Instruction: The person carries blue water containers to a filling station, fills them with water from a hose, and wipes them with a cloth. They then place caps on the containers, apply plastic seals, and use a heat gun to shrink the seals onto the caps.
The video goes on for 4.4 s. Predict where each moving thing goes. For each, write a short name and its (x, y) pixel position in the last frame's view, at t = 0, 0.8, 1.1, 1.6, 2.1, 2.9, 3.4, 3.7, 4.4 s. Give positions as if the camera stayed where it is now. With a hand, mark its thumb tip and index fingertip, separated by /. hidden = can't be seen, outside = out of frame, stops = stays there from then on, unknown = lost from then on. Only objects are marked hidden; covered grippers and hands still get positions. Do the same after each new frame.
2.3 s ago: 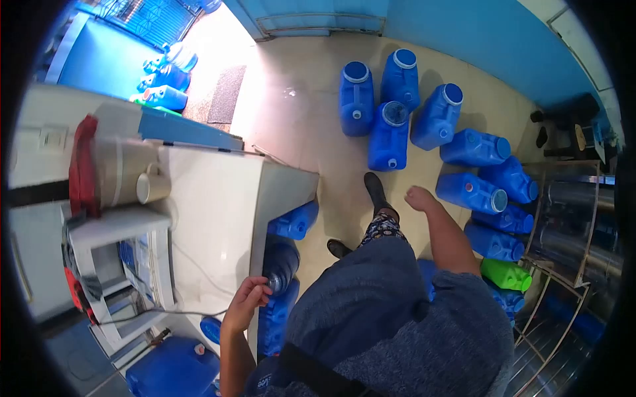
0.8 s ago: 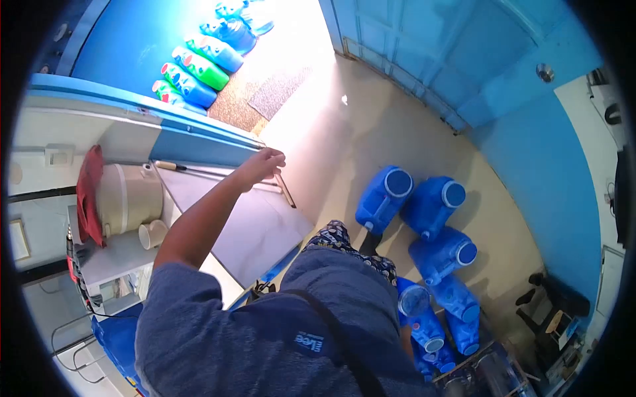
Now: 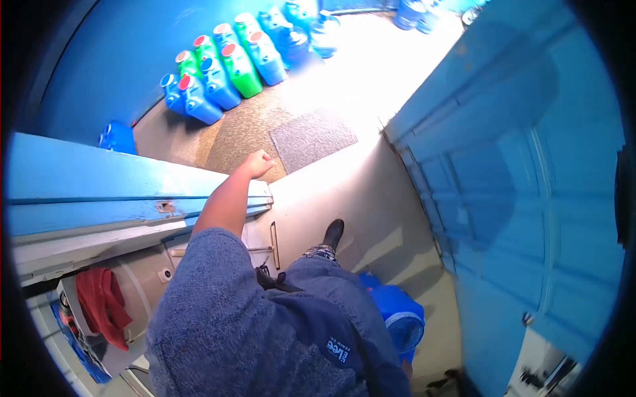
blue water container with clear cap: (397, 320) (346, 93) (309, 70) (235, 74) (179, 113) (131, 152) (108, 181) (100, 189) (94, 195)
left hand: (273, 160)/(267, 157) (172, 112)/(167, 116) (151, 148)/(150, 155) (131, 171)/(131, 176) (114, 199)/(115, 205) (96, 230)/(97, 233) (82, 238)/(82, 240) (77, 236)/(78, 237) (73, 218)/(73, 218)
right hand: (387, 337)/(392, 335) (354, 112)/(356, 113) (292, 89)/(295, 89) (235, 85)/(239, 83) (182, 110)/(185, 105) (126, 160)/(131, 155) (108, 185)/(110, 180) (100, 193)/(102, 189) (96, 200)/(100, 197)

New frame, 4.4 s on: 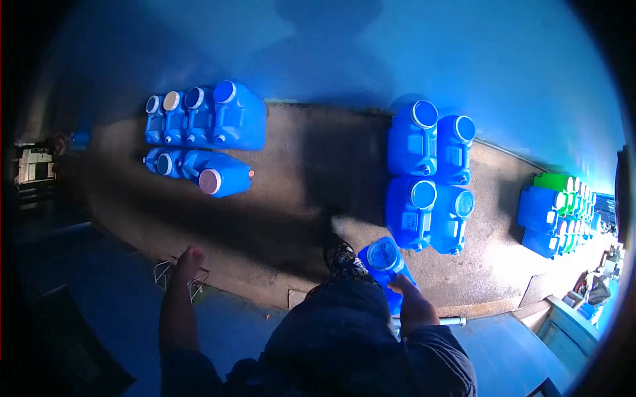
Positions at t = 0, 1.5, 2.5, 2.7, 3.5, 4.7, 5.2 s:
blue water container with clear cap: (387, 270) (376, 133) (376, 133) (376, 133) (376, 133) hidden hidden
blue water container with white-rimmed cap: (410, 211) (392, 218) (389, 208) (389, 208) (389, 208) hidden hidden
light blue water container: (451, 218) (451, 218) (440, 226) (443, 218) (483, 263) hidden hidden
left hand: (203, 254)/(199, 249) (257, 287)/(255, 281) (345, 299)/(339, 295) (349, 300)/(342, 294) (495, 265)/(492, 255) (576, 282)/(575, 277) (578, 292)/(579, 287)
right hand: (386, 284)/(393, 276) (392, 218)/(399, 221) (439, 233)/(441, 234) (432, 219)/(436, 221) (487, 348)/(485, 351) (536, 328)/(534, 330) (555, 335)/(553, 336)

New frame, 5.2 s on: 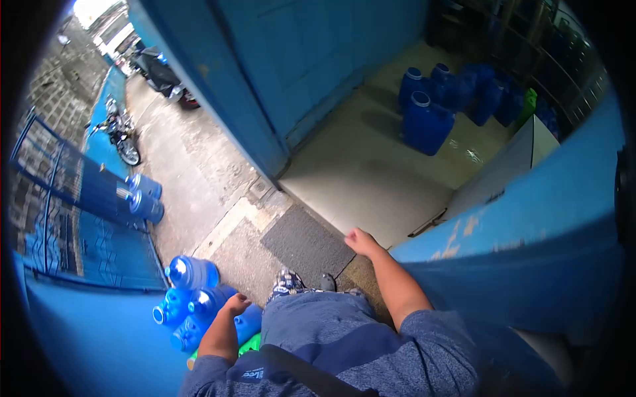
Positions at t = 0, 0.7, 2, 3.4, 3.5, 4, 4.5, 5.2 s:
blue water container with blue cap: (427, 124) (427, 124) (427, 124) (441, 130) (445, 137) (431, 155) (390, 196) (354, 296)
blue water container with light blue cap: (414, 87) (414, 87) (414, 87) (420, 90) (419, 91) (390, 74) (309, 115) (237, 259)
left hand: (251, 300)/(245, 296) (308, 114)/(305, 116) (394, 90)/(387, 92) (451, 112)/(451, 115) (453, 116)/(453, 119) (442, 132)/(446, 135) (400, 174)/(403, 175) (355, 285)/(356, 284)
right hand: (344, 237)/(349, 234) (419, 189)/(424, 192) (488, 87)/(490, 91) (425, 84)/(424, 86) (423, 88)/(423, 89) (401, 66)/(403, 67) (319, 108)/(324, 101) (236, 269)/(241, 247)

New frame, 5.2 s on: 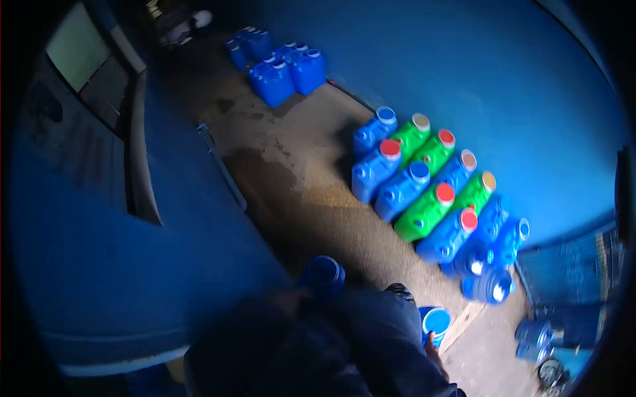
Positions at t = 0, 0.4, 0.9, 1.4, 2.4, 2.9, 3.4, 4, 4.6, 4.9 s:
blue water container with blue cap: (320, 280) (294, 234) (248, 186) (233, 152) (302, 87) (319, 74) stops
blue water container with light blue cap: (432, 327) (408, 242) (364, 200) (318, 163) (332, 91) (333, 78) (334, 83) (336, 90) stops
left hand: (313, 298)/(313, 298) (291, 243)/(291, 245) (245, 189)/(246, 191) (231, 149)/(232, 152) (298, 83)/(297, 83) (310, 75)/(314, 65) (309, 75)/(314, 66) (294, 87)/(294, 82) (270, 101)/(273, 99) (295, 112)/(299, 109)
right hand: (433, 322)/(424, 343) (405, 248)/(408, 271) (364, 200)/(368, 223) (314, 161)/(317, 179) (328, 84)/(333, 89) (338, 66)/(345, 61) (337, 67)/(349, 65) (336, 97)/(347, 103) (263, 207)/(261, 213) (303, 223)/(301, 230)

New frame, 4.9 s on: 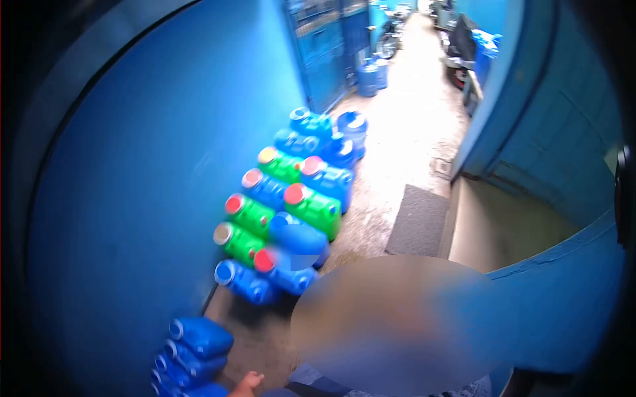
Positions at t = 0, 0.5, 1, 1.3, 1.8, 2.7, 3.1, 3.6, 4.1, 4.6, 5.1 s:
left hand: (264, 369)/(256, 366) (359, 186)/(349, 179) (525, 177)/(526, 176) (540, 167)/(535, 166) (596, 246)/(595, 247) unknown
right hand: (389, 307)/(394, 307) (481, 234)/(484, 237) (524, 266)/(522, 273) (546, 277)/(540, 284) unknown

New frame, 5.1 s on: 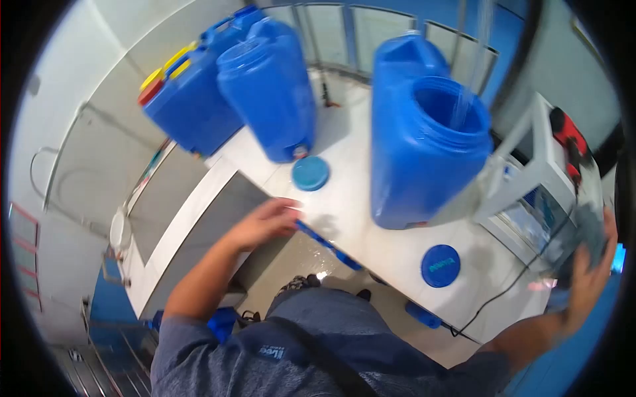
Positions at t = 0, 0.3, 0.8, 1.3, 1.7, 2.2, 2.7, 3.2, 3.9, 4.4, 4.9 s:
gray cloth: (590, 238) (322, 211) (274, 151) (298, 139) (247, 89) (249, 143) (255, 140) (301, 76) (277, 23) (278, 118) (219, 125)
left hand: (288, 214)/(293, 203) (333, 233)/(351, 237) (228, 121)/(233, 112) (213, 44)/(235, 44) (213, 42)/(239, 43) (218, 41)/(246, 49) (212, 45)/(239, 49) (204, 51)/(234, 48) (203, 58)/(225, 48) (204, 59)/(225, 49) (206, 121)/(219, 113)
right hand: (585, 238)/(604, 209) (330, 230)/(331, 194) (276, 140)/(298, 129) (301, 107)/(314, 106) (240, 93)/(233, 79) (259, 157)/(256, 150) (265, 152)/(249, 147) (296, 51)/(298, 42) (276, 24)/(278, 14) (278, 100)/(295, 88) (220, 141)/(222, 120)

